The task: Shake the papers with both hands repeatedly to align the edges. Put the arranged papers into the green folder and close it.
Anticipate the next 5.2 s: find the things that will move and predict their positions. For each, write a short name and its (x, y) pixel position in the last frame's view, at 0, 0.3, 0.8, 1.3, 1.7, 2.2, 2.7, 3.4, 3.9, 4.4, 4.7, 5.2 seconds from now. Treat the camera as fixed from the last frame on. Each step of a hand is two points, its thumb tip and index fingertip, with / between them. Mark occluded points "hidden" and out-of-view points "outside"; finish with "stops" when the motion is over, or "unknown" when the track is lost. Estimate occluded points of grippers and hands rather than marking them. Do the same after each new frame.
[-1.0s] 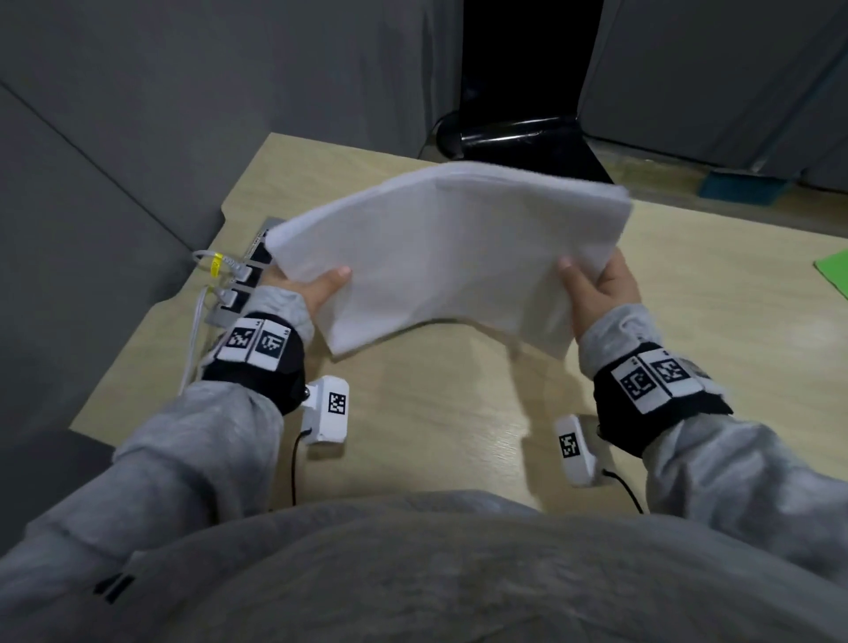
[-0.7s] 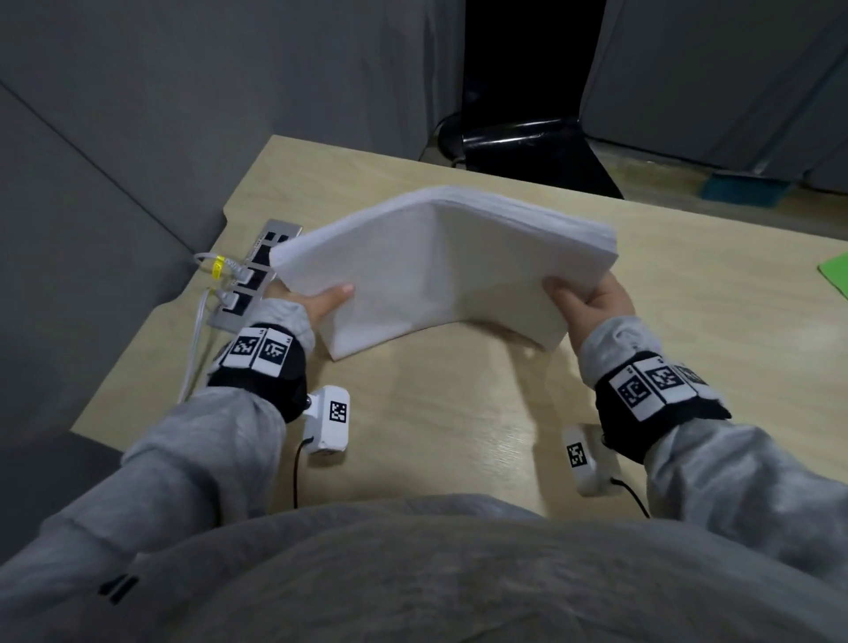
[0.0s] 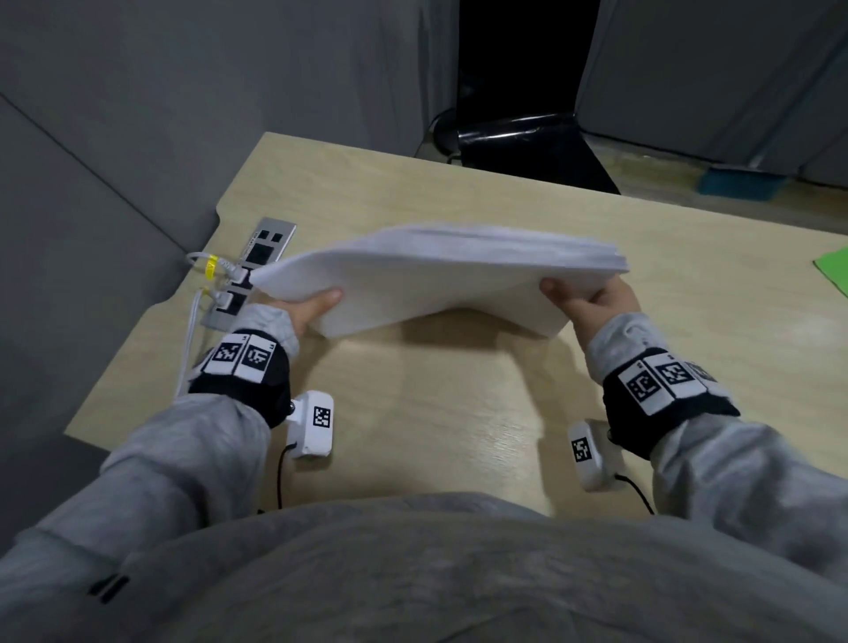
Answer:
stack of white papers: (444, 276) (441, 277) (452, 237) (461, 218) (470, 235) (454, 231) (456, 210) (456, 234) (451, 230) (496, 290) (572, 303) (665, 325)
left hand: (339, 286)/(295, 282) (350, 291)/(303, 287) (333, 198)/(339, 197) (357, 162)/(334, 135) (380, 162)/(330, 141) (372, 184)/(318, 182) (378, 193)/(359, 186) (394, 273)/(372, 279) (391, 282)/(362, 290) (440, 292)/(426, 288) (510, 309)/(495, 293) (622, 324)/(605, 305)
right hand: (544, 277)/(556, 266) (533, 290)/(552, 266) (540, 242)/(621, 164) (561, 172)/(567, 152) (582, 176)/(610, 133) (544, 170)/(580, 134) (548, 167)/(567, 155) (500, 247)/(509, 242) (500, 272)/(510, 273) (600, 292)/(599, 329) (693, 302)/(687, 353) (811, 350)/outside

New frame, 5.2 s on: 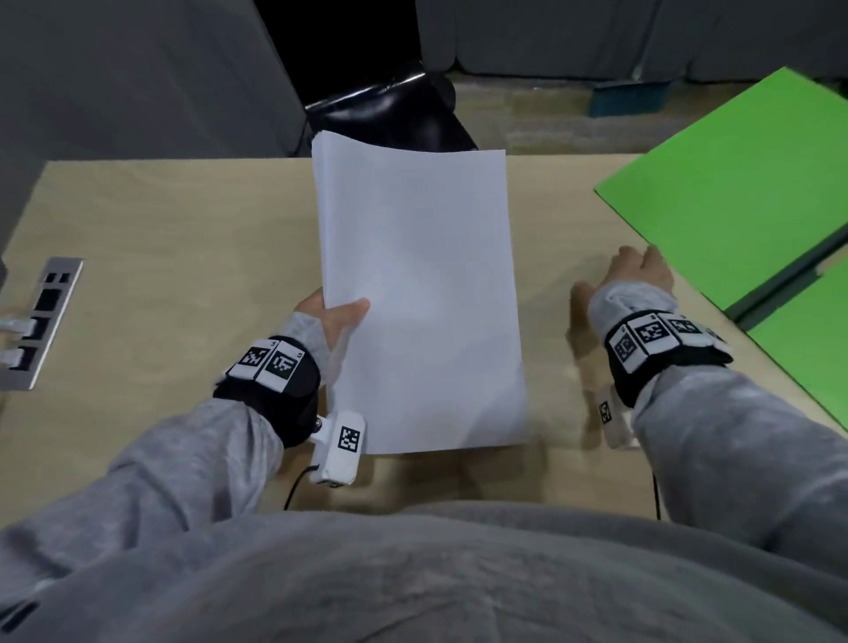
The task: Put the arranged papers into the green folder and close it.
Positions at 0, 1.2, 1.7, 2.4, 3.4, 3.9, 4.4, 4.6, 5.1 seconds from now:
stack of white papers: (420, 294) (278, 311) (209, 321) (382, 299) (431, 286) (426, 289) (425, 292) (429, 292) (494, 391)
green folder: (755, 232) (508, 257) (351, 301) (249, 266) (249, 266) (331, 299) (333, 298) (299, 291) (395, 306)
left hand: (366, 305)/(361, 286) (204, 330)/(204, 310) (122, 345)/(130, 325) (314, 314)/(299, 290) unknown
right hand: (581, 284)/(629, 252) (430, 360)/(442, 310) (250, 315)/(319, 328) (456, 318)/(447, 312) (504, 308)/(501, 304) (502, 315)/(496, 316) (502, 314)/(505, 312) (496, 308)/(510, 299) (534, 371)/(548, 318)

